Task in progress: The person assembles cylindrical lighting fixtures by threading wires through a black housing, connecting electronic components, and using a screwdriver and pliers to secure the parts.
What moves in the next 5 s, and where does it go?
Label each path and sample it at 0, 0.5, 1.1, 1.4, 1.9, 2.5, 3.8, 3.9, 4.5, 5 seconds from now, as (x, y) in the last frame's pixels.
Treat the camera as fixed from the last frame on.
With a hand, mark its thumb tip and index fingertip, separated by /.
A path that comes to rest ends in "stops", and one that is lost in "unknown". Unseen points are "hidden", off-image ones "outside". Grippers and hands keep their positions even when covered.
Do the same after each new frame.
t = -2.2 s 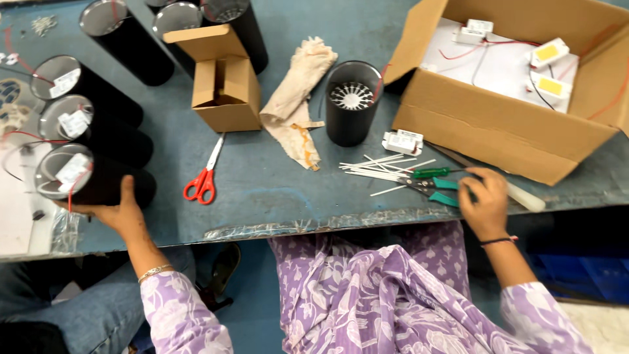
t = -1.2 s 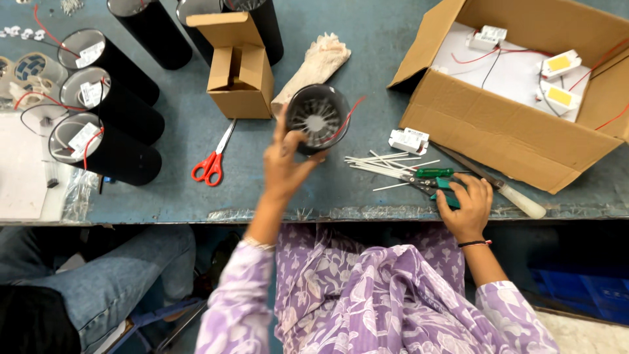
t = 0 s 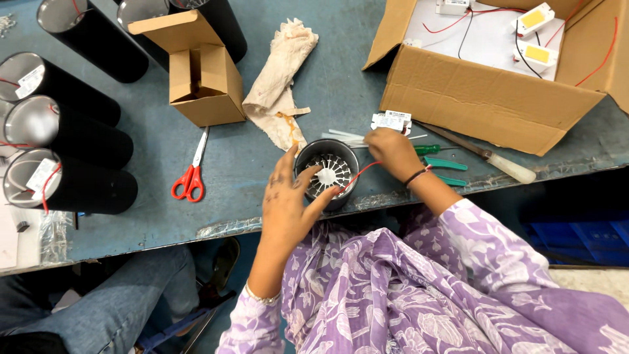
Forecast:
black cylindrical housing with finned heat sink: (326, 175) (333, 170) (328, 172) (324, 168) (332, 172) (326, 171) (320, 175) (317, 180) (305, 199) (307, 196)
thin white wire sleeve: hidden hidden (422, 155) (437, 129) (444, 113) (437, 98) (414, 112) stops
thin white wire sleeve: hidden hidden hidden hidden hidden hidden hidden hidden (379, 138) (400, 159)
left hand: (334, 191)/(316, 168) (365, 185)/(349, 165) (351, 188)/(344, 176) (349, 184)/(348, 176) (341, 180)/(343, 171) (340, 188)/(341, 180) (324, 206)/(322, 195) (323, 211)/(322, 200) (343, 210)/(343, 195) (353, 207)/(353, 193)
right hand: (371, 146)/(368, 141) (376, 139)/(369, 133) (420, 151)/(414, 133) (432, 142)/(426, 140) (401, 147)/(402, 121) (399, 139)/(388, 117) (376, 145)/(375, 144) (375, 147)/(375, 145) (379, 144)/(373, 143) (390, 165)/(393, 165)

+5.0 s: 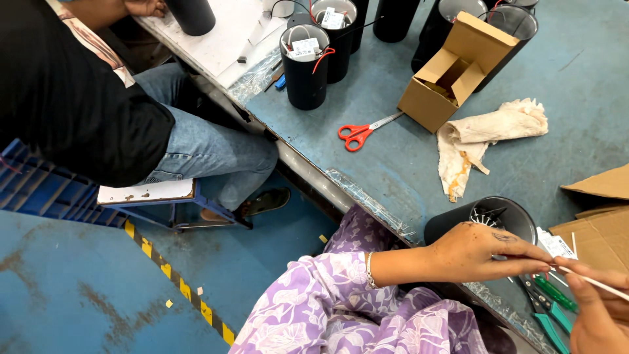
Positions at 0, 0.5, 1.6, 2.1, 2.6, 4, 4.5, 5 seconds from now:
black cylindrical housing with finned heat sink: (482, 228) (483, 228) (500, 224) (513, 228) (515, 229) (520, 233) stops
thin white wire sleeve: (595, 282) (602, 283) (590, 284) (548, 249) (510, 229) (523, 252) stops
thin white wire sleeve: hidden hidden hidden hidden hidden (563, 250) (577, 251) outside
left hand: (535, 274)/(541, 264) (537, 275)/(542, 266) (507, 261)/(505, 248) (506, 240)/(507, 228) (495, 208)/(517, 206) (574, 201)/(580, 201) (576, 205)/(582, 203) (573, 209)/(584, 207)
right hand: (575, 277)/(580, 280) (583, 277)/(584, 275) (551, 272)/(557, 267) (525, 246)/(527, 237) (506, 242)/(497, 234) (546, 275)/(543, 264) (555, 275)/(552, 262) outside

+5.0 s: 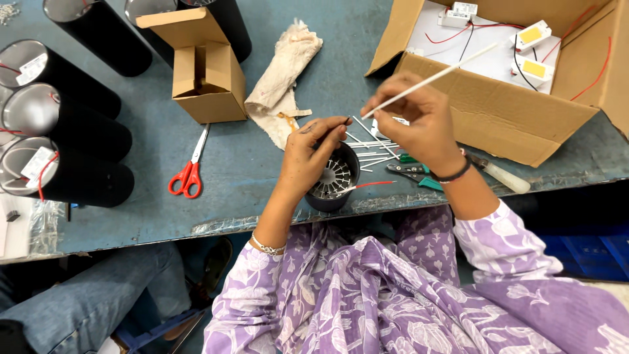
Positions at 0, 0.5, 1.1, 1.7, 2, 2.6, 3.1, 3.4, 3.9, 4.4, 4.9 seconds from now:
teal-handled wire stripper pliers: (420, 176) (420, 176) (420, 176) (420, 176) (420, 176) (420, 176) (420, 176) (420, 176) (420, 176) (422, 171) (397, 146)
thin white wire sleeve: (429, 80) (395, 72) (373, 112) (337, 141) (339, 150) (334, 144) (330, 136) (331, 137) hidden hidden hidden
left hand: (340, 131)/(347, 120) (339, 131)/(343, 120) (334, 152)/(334, 146) (329, 159)/(327, 155) (329, 162)/(327, 154) (328, 160)/(325, 155) (329, 156)/(326, 150) (328, 161)/(325, 159) (333, 145)/(336, 129) (342, 137)/(349, 127) (342, 139)/(348, 132)
right hand: (378, 116)/(376, 99) (358, 115)/(357, 98) (348, 138)/(347, 129) (335, 156)/(332, 149) (331, 160)/(328, 154) (332, 151)/(326, 138) (331, 153)/(331, 142) (330, 153)/(330, 139) (405, 160)/(403, 146) (436, 177)/(430, 168) (404, 160)/(386, 142)

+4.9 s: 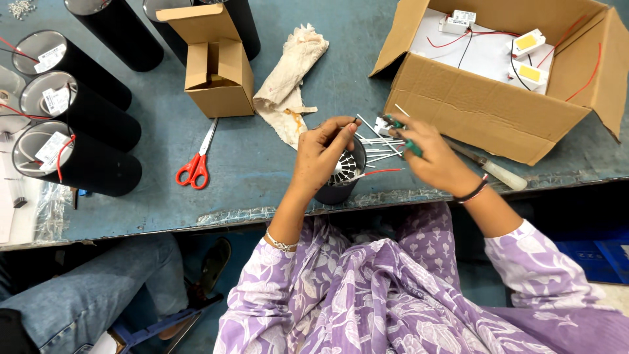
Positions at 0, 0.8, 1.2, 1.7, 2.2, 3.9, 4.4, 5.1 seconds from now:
black cylindrical housing with finned heat sink: (338, 171) (340, 171) (341, 171) (343, 171) (344, 170) (319, 165) (271, 216) (267, 185)
teal-handled wire stripper pliers: (403, 137) (388, 133) (383, 143) (378, 162) (418, 166) (410, 181) stops
white LED driver with red and black wires: (529, 75) (529, 75) (529, 75) (529, 75) (529, 75) hidden hidden (389, 210)
left hand: (352, 128)/(357, 123) (354, 129)/(356, 126) (361, 132)/(353, 129) (368, 137)/(360, 136) (372, 138)/(366, 133) (353, 177)/(356, 167) (277, 215)/(278, 206) (242, 220)/(247, 210)
right hand: (409, 152)/(393, 135) (405, 149)/(404, 135) (394, 156)/(390, 148) (377, 175)/(372, 170) (420, 174)/(414, 166) unknown

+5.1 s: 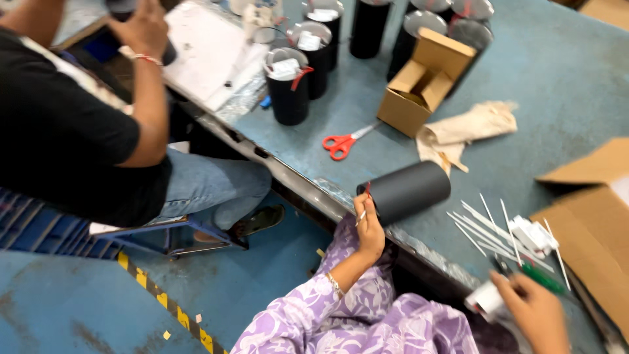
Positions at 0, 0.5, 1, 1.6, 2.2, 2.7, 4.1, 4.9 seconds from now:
black cylindrical housing with finned heat sink: (405, 193) (444, 195) (466, 213) (454, 202) (440, 197) (440, 201) (443, 201) (454, 196)
green-handled screwdriver: (544, 280) (544, 280) (544, 280) (544, 280) (538, 278) (591, 316) (478, 279) (516, 287)
thin white wire sleeve: (361, 217) (413, 244) (429, 263) (424, 258) (423, 259) (423, 264) (426, 266) (429, 256)
white LED driver with red and black wires: (486, 298) (478, 256) (488, 257) (494, 252) stops
left hand: (366, 201)/(372, 197) (436, 237)/(436, 234) (459, 262)/(467, 257) (457, 259)/(462, 251) (455, 251)/(459, 247) (453, 254)/(454, 249) (461, 263)/(461, 257) (458, 253)/(463, 245)
right hand: (500, 282)/(505, 291) (482, 236)/(492, 241) (482, 278)/(490, 262) (468, 247)/(484, 231) (564, 288)/(565, 274) (585, 298)/(602, 292) (509, 267)/(492, 282) (553, 276)/(527, 288)

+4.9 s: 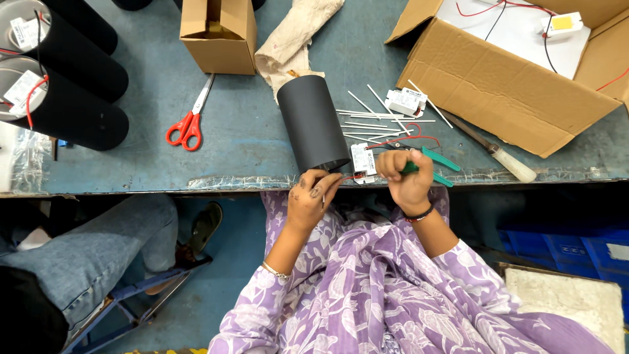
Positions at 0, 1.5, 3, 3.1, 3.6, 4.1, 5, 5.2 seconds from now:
black cylindrical housing with finned heat sink: (313, 125) (303, 131) (300, 136) stops
green-handled screwdriver: (406, 168) (376, 183) (388, 181) (388, 184) (380, 193) (356, 188) (376, 186) (377, 183)
white LED driver with red and black wires: (364, 162) (345, 171) (346, 175) (350, 171) (351, 172) (351, 167) (353, 173) (357, 169)
left hand: (340, 183)/(338, 175) (339, 189)/(343, 181) (334, 205)/(334, 198) (331, 221)/(329, 216) (321, 227)/(307, 221) outside (215, 275)/(210, 274) (297, 246)/(291, 242)
right hand: (415, 152)/(406, 173) (354, 183)/(375, 186) (364, 184)/(385, 188) (365, 186)/(385, 190) (360, 196)/(373, 199) (340, 197)/(342, 193) (357, 190)/(361, 191) (358, 187)/(363, 188)

